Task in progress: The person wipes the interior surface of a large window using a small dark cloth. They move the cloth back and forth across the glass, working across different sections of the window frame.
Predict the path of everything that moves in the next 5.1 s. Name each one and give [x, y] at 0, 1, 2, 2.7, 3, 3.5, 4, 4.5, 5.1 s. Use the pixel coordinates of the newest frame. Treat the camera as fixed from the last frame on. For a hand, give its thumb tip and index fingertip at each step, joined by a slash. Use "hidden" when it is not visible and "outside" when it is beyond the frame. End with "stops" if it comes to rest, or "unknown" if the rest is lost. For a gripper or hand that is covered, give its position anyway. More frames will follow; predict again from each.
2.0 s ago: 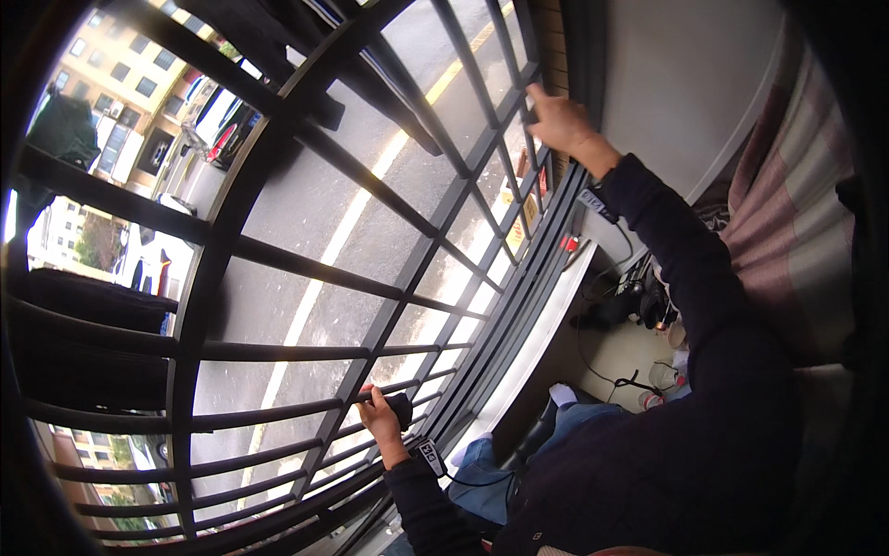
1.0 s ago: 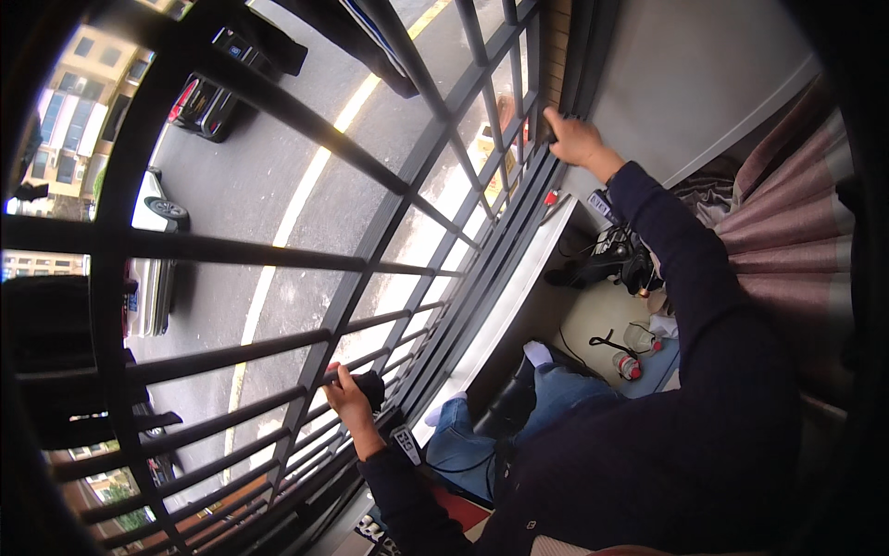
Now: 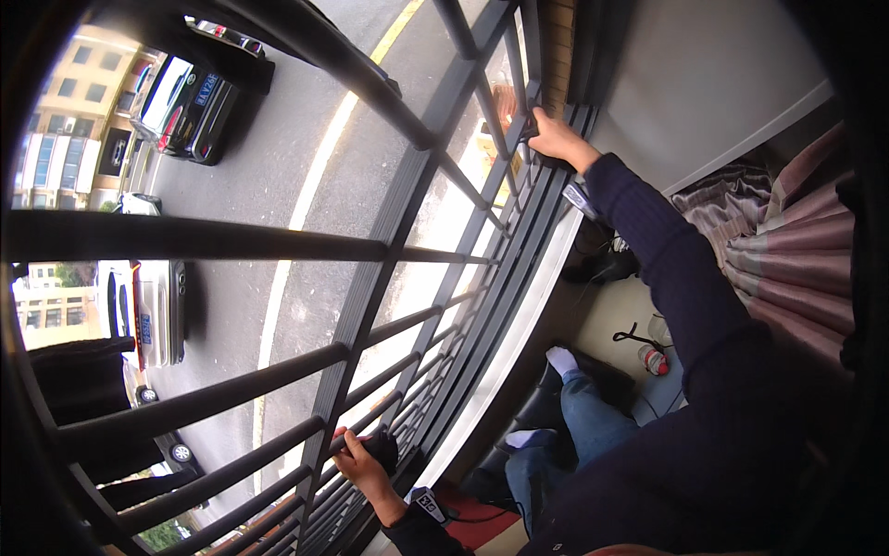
small dark cloth: [531, 129] [533, 145] [540, 126] [522, 139] [512, 111] [517, 175] [506, 177] [500, 188] [479, 216]
right hand: [532, 141]/[536, 111] [546, 149]/[539, 124] [551, 129]/[533, 103] [545, 148]/[525, 128] [522, 129]/[517, 118] [518, 182]/[510, 146] [515, 190]/[499, 160] [522, 218]/[498, 188] [495, 228]/[476, 201]

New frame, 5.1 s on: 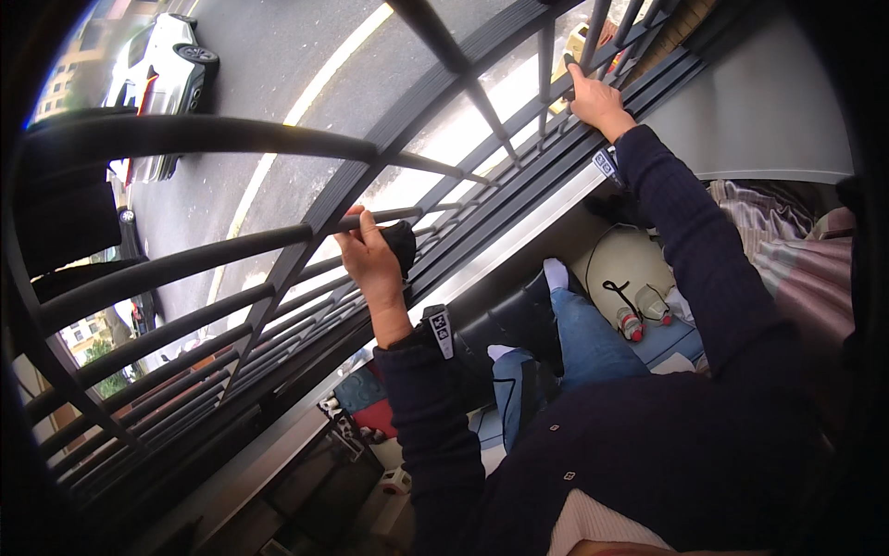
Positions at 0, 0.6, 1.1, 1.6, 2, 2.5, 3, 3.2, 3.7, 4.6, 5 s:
small dark cloth: [569, 81] [579, 78] [577, 74] [616, 92] [578, 108] [560, 131] [537, 149] [531, 142] [538, 120] [522, 155] [518, 184]
right hand: [580, 98]/[573, 68] [594, 109]/[582, 75] [590, 112]/[580, 81] [579, 88]/[575, 71] [589, 119]/[580, 85] [555, 125]/[550, 95] [529, 139]/[553, 103] [534, 154]/[542, 114] [550, 148]/[543, 110] [531, 160]/[517, 124] [506, 179]/[515, 138]

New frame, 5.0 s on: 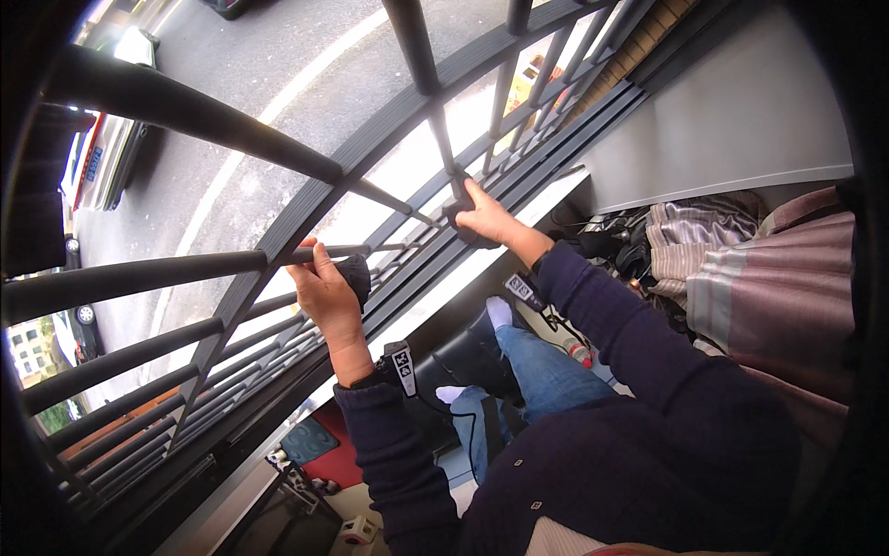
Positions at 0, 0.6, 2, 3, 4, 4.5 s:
small dark cloth: [465, 220] [461, 217] [476, 176] [457, 186] [477, 153] [484, 177]
right hand: [455, 215]/[462, 175] [452, 211]/[462, 173] [468, 197]/[468, 191] [460, 217]/[459, 193] [486, 176]/[482, 148] [502, 188]/[488, 157]

